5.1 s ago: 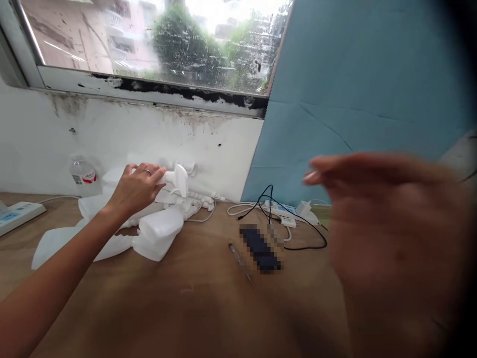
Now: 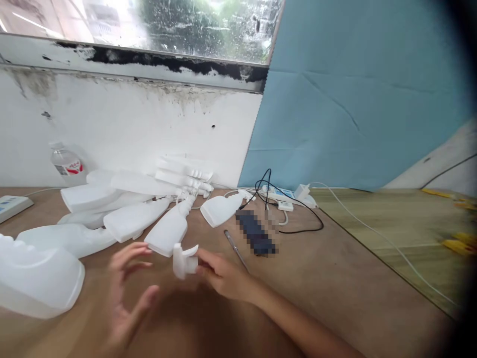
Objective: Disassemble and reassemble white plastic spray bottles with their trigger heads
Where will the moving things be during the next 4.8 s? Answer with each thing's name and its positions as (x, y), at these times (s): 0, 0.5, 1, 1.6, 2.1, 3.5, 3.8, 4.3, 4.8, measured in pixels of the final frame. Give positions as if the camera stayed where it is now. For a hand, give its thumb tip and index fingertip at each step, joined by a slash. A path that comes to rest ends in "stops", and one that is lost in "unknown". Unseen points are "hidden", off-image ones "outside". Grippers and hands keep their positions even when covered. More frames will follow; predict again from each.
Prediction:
white trigger spray head: (184, 261) (191, 257) (175, 252) (179, 259) (181, 260) (184, 258) (189, 241) (184, 241) (185, 245)
clear-handled screwdriver: (236, 250) (236, 250) (236, 250) (221, 255) (219, 268) (220, 259) (222, 245) (225, 246) (220, 259)
left hand: (147, 287)/(139, 251) (203, 265)/(201, 262) (178, 247)/(180, 249) (182, 249)/(187, 255) (185, 247)/(184, 264) (193, 247)/(186, 261) (197, 235)/(191, 242) (191, 235)/(185, 243) (193, 240)/(187, 246)
right hand: (198, 271)/(188, 266) (199, 274)/(193, 261) (221, 260)/(219, 256) (221, 251)/(226, 249) (222, 269)/(227, 268) (220, 257)/(224, 259) (225, 244)/(225, 246) (230, 244)/(231, 245) (216, 263)/(222, 264)

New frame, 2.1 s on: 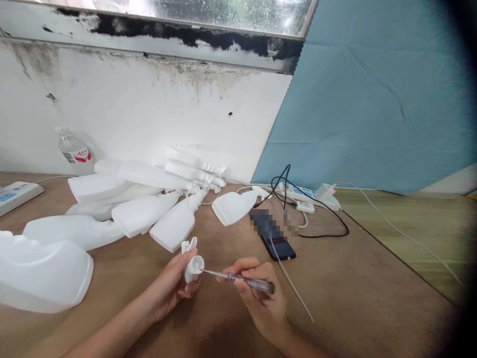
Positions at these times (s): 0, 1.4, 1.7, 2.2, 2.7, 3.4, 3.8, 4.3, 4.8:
white trigger spray head: (192, 262) (195, 260) (200, 240) (195, 241) stops
clear-handled screwdriver: (240, 280) (242, 271) (242, 252) (246, 253) (241, 269) (240, 268) (237, 280) (236, 270) (238, 272)
left hand: (196, 248)/(195, 266) (206, 249)/(197, 262) (210, 235)/(202, 242) (203, 235)/(196, 242) (205, 240)/(198, 246) stops
right hand: (242, 280)/(248, 280) (239, 266)/(244, 268) (242, 249)/(242, 251) (249, 250)/(250, 251) (233, 270)/(240, 272) (243, 256)/(248, 272) (229, 278)/(233, 286) (233, 260)/(237, 275) (236, 260)/(236, 274)

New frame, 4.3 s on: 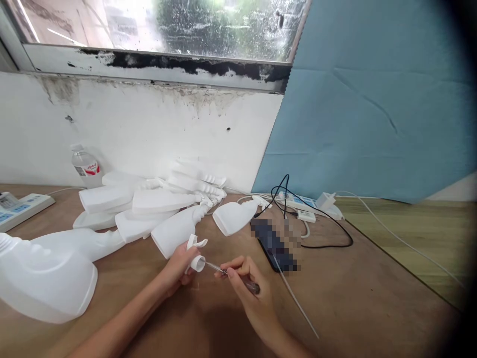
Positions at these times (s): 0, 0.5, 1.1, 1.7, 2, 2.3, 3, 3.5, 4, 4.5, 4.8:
clear-handled screwdriver: (233, 276) (234, 278) (233, 284) (235, 280) (236, 283) (232, 292) (235, 282) (233, 287) (235, 283) stops
right hand: (232, 269)/(235, 283) (235, 268)/(235, 282) (233, 278)/(235, 291) (237, 267)/(242, 285) (235, 276)/(239, 291) (230, 290)/(229, 302) (234, 272)/(235, 287) (232, 282)/(234, 298) (235, 274)/(234, 288) stops

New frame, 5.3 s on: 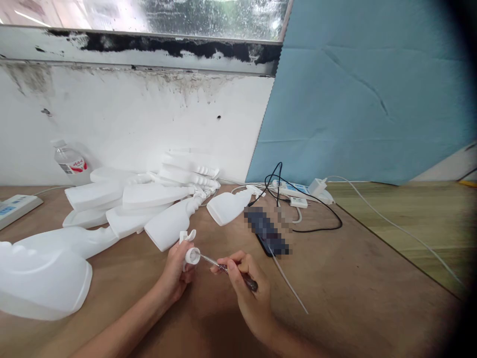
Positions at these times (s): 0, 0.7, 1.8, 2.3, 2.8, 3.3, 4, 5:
white trigger spray head: (190, 249) (192, 255) (184, 262) (216, 253) stops
white plastic spray bottle body: (227, 207) (227, 207) (227, 207) (227, 207) (227, 207) (227, 207) (211, 200) (179, 307)
white trigger spray head: (253, 191) (253, 191) (253, 191) (253, 191) (253, 191) (253, 191) (248, 177) (249, 246)
clear-handled screwdriver: (230, 271) (231, 266) (231, 258) (233, 263) stops
left hand: (195, 241)/(190, 254) (199, 248)/(192, 257) (183, 270)/(189, 258) (195, 273)/(213, 246) (157, 283)/(169, 272) (161, 258)/(170, 250) (157, 245)/(164, 233) (144, 334)/(137, 345)
right hand: (229, 262)/(224, 270) (231, 253)/(240, 271) (227, 269)/(222, 268) (236, 258)/(226, 258) (235, 255)/(231, 256) (237, 250)/(231, 250) (231, 205)/(221, 179) (235, 241)/(239, 259)

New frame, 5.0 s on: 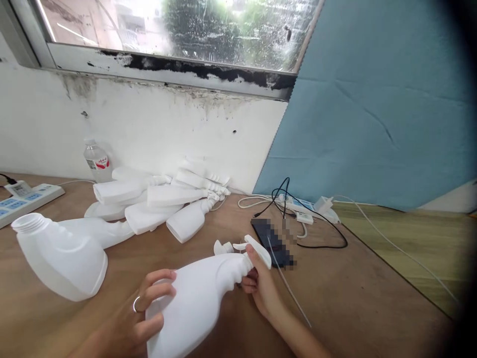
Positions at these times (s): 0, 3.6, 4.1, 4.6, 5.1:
white plastic spray bottle body: (192, 300) (64, 259) stops
white trigger spray head: (257, 253) (256, 269) (216, 322) (199, 325) (195, 295)
translucent dip tube: hidden (219, 347) (304, 290) (281, 299) (270, 302)
left hand: (162, 320)/(152, 331) (66, 315)/(69, 299) (214, 319)/(225, 296) (207, 324)/(212, 311) (195, 293)/(197, 281)
right hand: (246, 246)/(247, 264) (253, 253)/(246, 253) (216, 293)/(201, 297) (220, 298)/(210, 306) (255, 251)/(244, 247)

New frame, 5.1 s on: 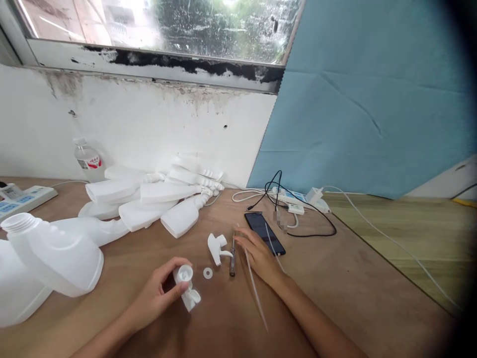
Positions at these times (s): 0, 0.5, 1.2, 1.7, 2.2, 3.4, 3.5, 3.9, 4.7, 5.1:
white trigger spray head: (186, 284) (179, 277) (182, 280) (186, 287) (181, 286) (188, 276) (188, 277) stops
clear-handled screwdriver: (233, 255) (233, 255) (221, 268) (217, 293) (206, 298) (224, 280) (226, 276) (221, 290) (224, 281) (217, 291)
translucent dip tube: (254, 286) (240, 257) stops
left hand: (188, 283)/(190, 273) (184, 275)/(186, 265) (184, 281)/(192, 268) (188, 286)/(197, 272) (189, 285)/(194, 278) (195, 250)/(199, 272) stops
right hand: (246, 243)/(235, 240) (238, 270)/(228, 276) (241, 269)/(245, 267) (213, 305)/(218, 292) (210, 303)/(205, 312) (219, 279)/(219, 288) (221, 274)/(222, 282) (217, 288)/(218, 304) (220, 280)/(219, 289) (218, 293)/(221, 311)

